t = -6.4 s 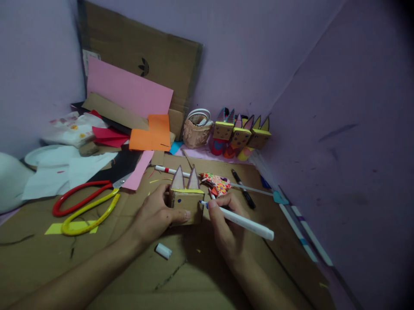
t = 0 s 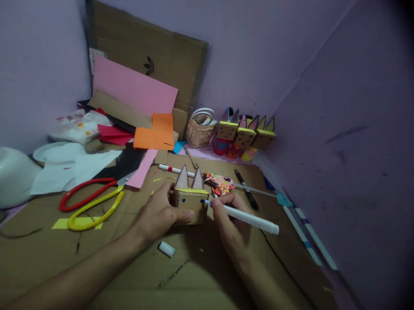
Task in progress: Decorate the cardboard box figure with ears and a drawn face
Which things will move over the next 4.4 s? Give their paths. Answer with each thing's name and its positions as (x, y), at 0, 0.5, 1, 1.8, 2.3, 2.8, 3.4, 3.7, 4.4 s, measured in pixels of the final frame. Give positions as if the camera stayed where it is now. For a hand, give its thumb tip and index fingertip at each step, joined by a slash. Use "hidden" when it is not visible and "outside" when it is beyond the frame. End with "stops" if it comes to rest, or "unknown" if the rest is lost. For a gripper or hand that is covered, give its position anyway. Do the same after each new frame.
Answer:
white marker with blue tip: (243, 216) (242, 216) (241, 217) (241, 217) (242, 216) (241, 217) (257, 215) (231, 218) (225, 217)
right hand: (214, 200)/(214, 210) (213, 200)/(214, 210) (211, 200)/(212, 209) (211, 201)/(212, 211) (211, 200)/(212, 210) (212, 200)/(213, 210) (228, 193)/(227, 204) (203, 200)/(202, 207) (201, 201)/(200, 208)

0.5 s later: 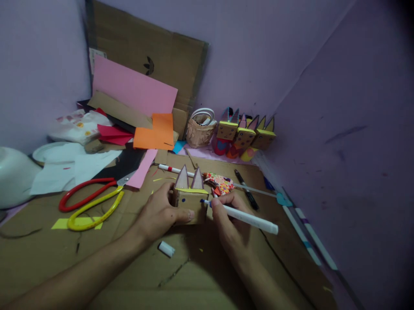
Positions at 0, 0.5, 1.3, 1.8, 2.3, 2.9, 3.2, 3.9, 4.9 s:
white marker with blue tip: (242, 216) (241, 217) (241, 217) (242, 216) (241, 216) (258, 215) (232, 219) (225, 217) (224, 216)
right hand: (213, 200)/(214, 210) (211, 200)/(212, 209) (211, 201)/(212, 211) (211, 200)/(212, 210) (212, 200)/(213, 210) (228, 193)/(227, 204) (203, 200)/(202, 207) (201, 201)/(200, 208) (199, 199)/(199, 207)

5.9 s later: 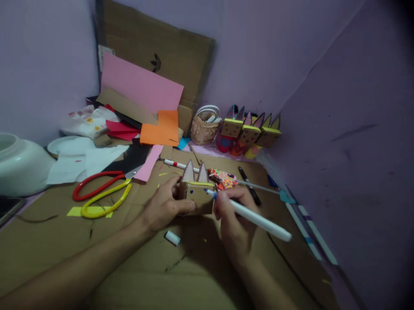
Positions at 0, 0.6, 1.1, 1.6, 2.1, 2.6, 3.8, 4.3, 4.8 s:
cardboard box figure with pointed ears: (197, 195) (189, 185) (190, 187) (190, 188) (185, 179) (194, 186) (159, 155) (155, 150) (169, 163)
white marker with blue tip: (249, 214) (248, 189) (246, 207) (252, 211) (253, 210) (253, 210) (253, 210) (255, 207) (266, 198)
left hand: (197, 204)/(196, 181) (190, 192)/(186, 179) (190, 193)/(189, 180) (189, 191)/(189, 176) (186, 185)/(182, 170) (200, 202)/(186, 173) (165, 163)/(156, 153) (159, 158)/(152, 150) (171, 170)/(165, 157)
right hand: (221, 192)/(221, 201) (242, 189)/(239, 174) (249, 199)/(236, 195) (250, 199)/(239, 200) (206, 197)/(202, 188) (199, 206)/(197, 204) (245, 196)/(245, 196) (252, 203)/(254, 208) (261, 184)/(253, 180)

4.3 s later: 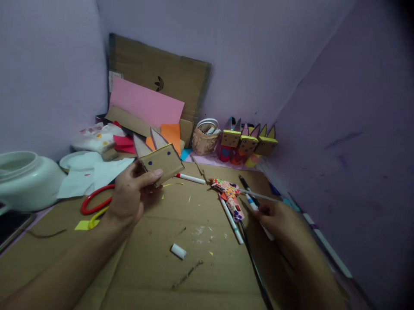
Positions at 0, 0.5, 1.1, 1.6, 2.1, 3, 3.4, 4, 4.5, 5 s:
cardboard box figure with pointed ears: (161, 163) (174, 174) (197, 201) (199, 201) stops
white marker with blue tip: (259, 216) (268, 206) (254, 206) (231, 216) (230, 219) (233, 218) (235, 217) (232, 220) stops
left hand: (166, 170)/(158, 163) (177, 181)/(170, 169) (198, 208)/(197, 186) (199, 210)/(197, 192) stops
right hand: (256, 212)/(258, 217) (262, 192)/(254, 188) (244, 199)/(236, 198) (212, 207)/(215, 210) (205, 207)/(207, 208) (209, 207)/(210, 208) (210, 204)/(210, 207) (209, 207)/(208, 212) (208, 207)/(207, 211) (206, 208)/(206, 213)

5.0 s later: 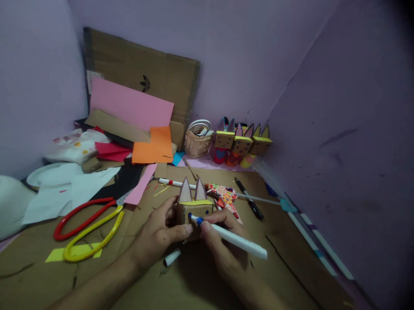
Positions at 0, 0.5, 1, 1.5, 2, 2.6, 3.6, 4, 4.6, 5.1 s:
white marker with blue tip: (230, 236) (230, 234) (230, 233) (232, 232) (231, 233) (232, 232) (236, 229) (248, 221) (239, 220) (238, 221)
left hand: (196, 227)/(192, 201) (197, 226)/(194, 200) (196, 226)/(194, 200) (196, 227)/(194, 201) (196, 226)/(194, 200) (195, 227)/(193, 201) (195, 225)/(193, 198) (189, 219)/(184, 193) stops
right hand: (202, 223)/(202, 229) (204, 222)/(203, 225) (203, 221)/(202, 224) (204, 220)/(204, 225) (203, 220)/(202, 225) (203, 220)/(203, 226) (211, 215)/(211, 220) (225, 204)/(226, 213) (217, 206)/(217, 215) (215, 207)/(214, 216)

